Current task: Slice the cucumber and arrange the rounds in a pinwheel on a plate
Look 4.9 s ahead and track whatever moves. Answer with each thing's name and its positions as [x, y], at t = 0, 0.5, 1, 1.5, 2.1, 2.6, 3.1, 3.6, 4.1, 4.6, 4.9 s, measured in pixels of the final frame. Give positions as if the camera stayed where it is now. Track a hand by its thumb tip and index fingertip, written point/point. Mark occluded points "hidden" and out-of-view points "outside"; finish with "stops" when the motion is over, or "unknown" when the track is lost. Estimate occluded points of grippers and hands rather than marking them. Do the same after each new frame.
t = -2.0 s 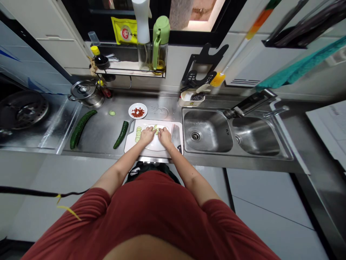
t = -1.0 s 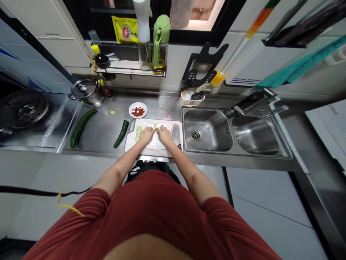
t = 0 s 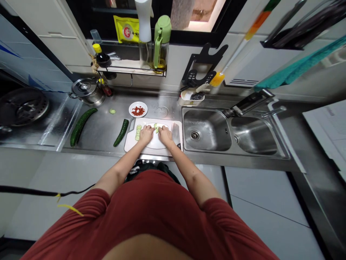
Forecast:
cucumber slice: [137, 138] [137, 138] [137, 138] [137, 138] [137, 138] [137, 138] [140, 134] [149, 129] [156, 129] [157, 127] [157, 126]
left hand: [152, 132]/[156, 129] [153, 133]/[155, 132] [151, 133]/[154, 131] [142, 137]/[144, 134] [136, 140]/[134, 138] [137, 139]/[136, 138] [139, 135]/[137, 134] [148, 129]/[146, 127] [157, 128]/[154, 124] [155, 124]/[152, 123] [157, 124]/[157, 122]
right hand: [160, 132]/[159, 129] [161, 132]/[160, 129] [163, 132]/[162, 129] [165, 140]/[163, 138] [166, 141]/[163, 138] [166, 141]/[164, 139] [166, 141]/[164, 139] [164, 134]/[161, 132] [160, 126]/[158, 127] stops

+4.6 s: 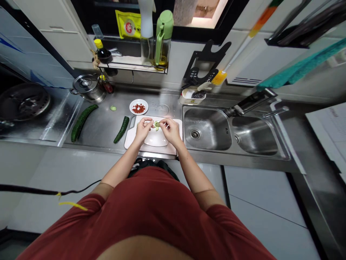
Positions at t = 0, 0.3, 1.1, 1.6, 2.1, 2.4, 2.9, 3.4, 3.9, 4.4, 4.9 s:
cucumber slice: [157, 124] [157, 123] [157, 120] [157, 119] [159, 119] [160, 120] [163, 126] [164, 131] stops
left hand: [155, 121]/[152, 120] [157, 121]/[157, 120] [158, 123]/[155, 115] [160, 123]/[155, 114] [162, 123]/[157, 113] [162, 123]/[159, 116] [162, 129]/[162, 123] [163, 132]/[163, 128] [162, 132]/[163, 128] [160, 136]/[163, 133] [159, 136]/[163, 134]
right hand: [161, 123]/[160, 125] [161, 125]/[158, 125] [160, 125]/[158, 124] [161, 124]/[160, 127] [162, 124]/[161, 126] [163, 125]/[163, 126] [166, 130]/[164, 131] [166, 134]/[164, 134] [166, 134]/[165, 134] [165, 138]/[165, 136] [164, 138]/[164, 135]

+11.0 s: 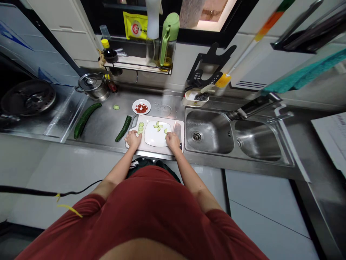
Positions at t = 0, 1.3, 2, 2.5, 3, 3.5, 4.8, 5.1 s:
cucumber slice: [138, 134] [153, 124] [152, 124] [154, 125] [159, 131] [161, 135] [164, 130] [165, 130]
left hand: [140, 134]/[137, 133] [153, 125]/[152, 122] [151, 119]/[153, 123] [153, 123]/[154, 122] [158, 133]/[159, 129] [161, 136]/[160, 130] [164, 131]/[163, 126] [163, 132]/[163, 130]
right hand: [168, 136]/[167, 133] [155, 124]/[155, 123] [154, 121]/[153, 123] [153, 124]/[153, 125] [159, 131]/[158, 134] [162, 135]/[161, 136] [165, 130]/[166, 131] [167, 130]/[167, 130]

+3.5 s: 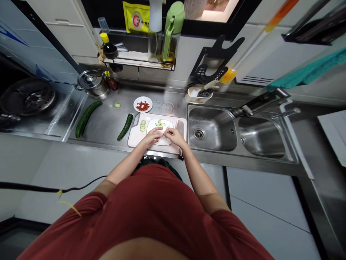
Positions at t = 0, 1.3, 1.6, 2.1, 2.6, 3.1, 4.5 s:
cucumber slice: [164, 134] [167, 129] [168, 129] stops
left hand: [164, 135]/[163, 129] [167, 130]/[166, 125] [166, 131]/[166, 129] [164, 132]/[166, 131] [166, 133]/[167, 132] [166, 136]/[169, 133] [166, 135]/[170, 133]
right hand: [165, 134]/[164, 135] [167, 129]/[168, 130] [170, 128]/[170, 129] [170, 129]/[169, 130] [170, 129]/[170, 128] [171, 129]/[171, 129] [173, 131]/[174, 131]

